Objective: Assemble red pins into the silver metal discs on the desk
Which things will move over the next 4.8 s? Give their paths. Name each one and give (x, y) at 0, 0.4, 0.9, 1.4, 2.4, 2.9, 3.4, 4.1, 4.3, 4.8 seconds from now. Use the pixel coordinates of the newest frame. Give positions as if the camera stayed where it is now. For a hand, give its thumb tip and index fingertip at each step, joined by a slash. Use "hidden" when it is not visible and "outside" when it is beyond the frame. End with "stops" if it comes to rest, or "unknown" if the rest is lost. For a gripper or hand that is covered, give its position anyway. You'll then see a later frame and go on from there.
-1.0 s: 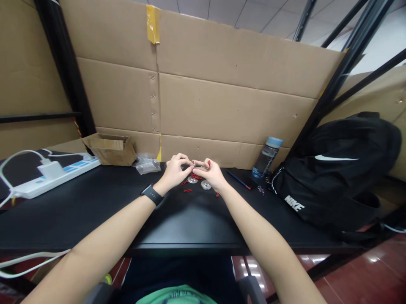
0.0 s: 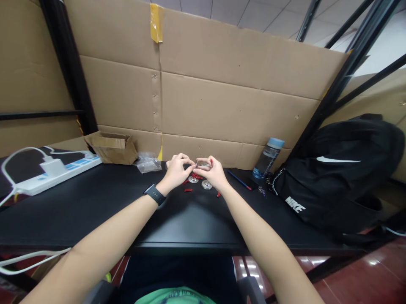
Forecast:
silver metal disc: (193, 166) (193, 167) (193, 168) (193, 179) (191, 201) (190, 198) stops
left hand: (194, 166)/(194, 167) (194, 166)/(194, 167) (194, 167)/(193, 166) (198, 179)/(196, 181) (192, 198)/(194, 199) (193, 197)/(193, 197) (199, 168)/(196, 169) (200, 176)/(201, 168) (201, 178)/(204, 168) (202, 178)/(205, 167)
right hand: (196, 171)/(210, 166) (198, 164)/(209, 168) (198, 169)/(208, 169) (198, 172)/(208, 169) (206, 191)/(199, 184) (208, 187)/(205, 184) (204, 168)/(203, 168) (203, 167)/(202, 168) (200, 173)/(202, 171) (200, 173)/(200, 166)

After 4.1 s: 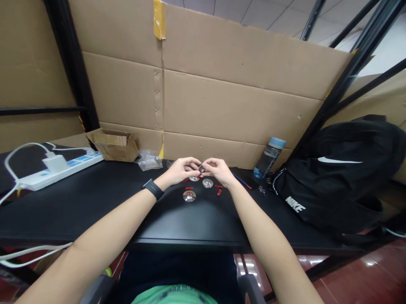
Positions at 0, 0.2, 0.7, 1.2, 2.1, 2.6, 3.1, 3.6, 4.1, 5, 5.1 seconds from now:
silver metal disc: (201, 169) (200, 169) (203, 171) (200, 170) (195, 165) (196, 164) (195, 163) (200, 169) stops
red pin: (219, 192) (219, 192) (219, 192) (219, 192) (223, 191) (225, 190) (205, 164) (203, 170) stops
left hand: (200, 175)/(201, 166) (202, 177)/(204, 167) (202, 176)/(205, 165) (203, 172)/(205, 162) (200, 167)/(199, 159) (200, 168)/(200, 160) (199, 163)/(197, 158) (202, 168)/(203, 168) (201, 167)/(204, 169) (203, 170)/(202, 173) (203, 170)/(202, 174)
right hand: (203, 165)/(202, 167) (201, 171)/(202, 169) (201, 171)/(201, 165) (200, 168)/(203, 163) (207, 207)/(213, 190) (233, 194)/(225, 195) (203, 167)/(204, 158) (202, 170)/(200, 171) (204, 167)/(203, 169) (201, 171)/(202, 172) (201, 171)/(201, 172)

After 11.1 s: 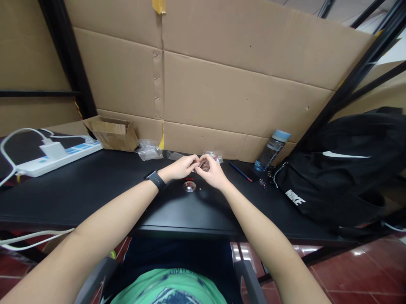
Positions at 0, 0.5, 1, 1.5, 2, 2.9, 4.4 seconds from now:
silver metal disc: (204, 165) (206, 164) (205, 165) (204, 166) (203, 168) (204, 167) (193, 180)
left hand: (199, 165)/(197, 167) (198, 158)/(197, 159) (200, 161)/(197, 156) (195, 164)/(197, 162) (198, 166)/(197, 162) (198, 165)/(198, 163) (185, 173)/(185, 164)
right hand: (197, 168)/(199, 164) (198, 165)/(202, 162) (195, 168)/(200, 164) (194, 169)/(198, 166) (195, 170)/(198, 168) (194, 171)/(200, 170) (189, 190)/(196, 185)

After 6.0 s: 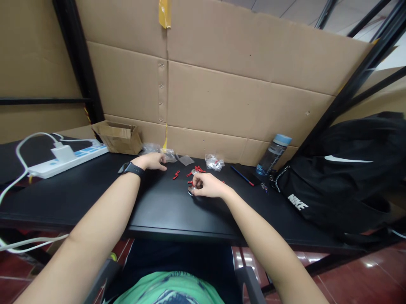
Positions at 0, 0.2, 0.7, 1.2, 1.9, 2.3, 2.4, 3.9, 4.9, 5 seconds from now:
silver metal disc: (198, 184) (197, 184) (197, 184) (198, 185) (198, 184) (198, 184) (198, 184) (194, 172) (192, 186) (192, 187)
left hand: (165, 171)/(165, 165) (158, 183)/(161, 174) (173, 172)/(172, 162) unknown
right hand: (192, 193)/(195, 188) (192, 193)/(196, 188) (192, 192)/(195, 188) (192, 193)/(195, 188) (194, 193)/(196, 189) (194, 193)/(196, 189) (194, 194)/(196, 189) (195, 177)/(198, 173) (192, 190)/(194, 185) (191, 191)/(193, 185)

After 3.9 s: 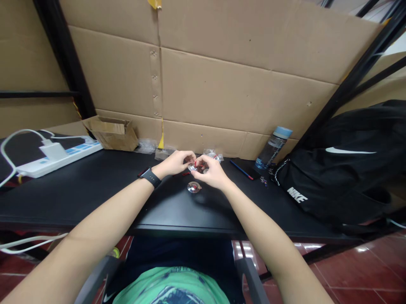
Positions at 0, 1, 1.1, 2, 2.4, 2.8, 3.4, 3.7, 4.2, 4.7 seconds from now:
silver metal disc: (193, 167) (191, 182) (191, 182) (195, 160) stops
red pin: (196, 165) hidden hidden (200, 157) stops
left hand: (191, 164)/(195, 164) (193, 167)/(195, 165) (193, 167)/(195, 165) (199, 162)/(195, 154) (198, 161)/(194, 152) (199, 164)/(195, 154) (197, 158)/(194, 151) stops
right hand: (194, 172)/(197, 168) (191, 186)/(193, 180) (190, 186)/(192, 181) (196, 166)/(200, 161) (197, 164)/(200, 159) (195, 166)/(199, 156) (196, 165)/(200, 154) (195, 166)/(199, 155) (196, 166)/(199, 155) (195, 167)/(198, 159)

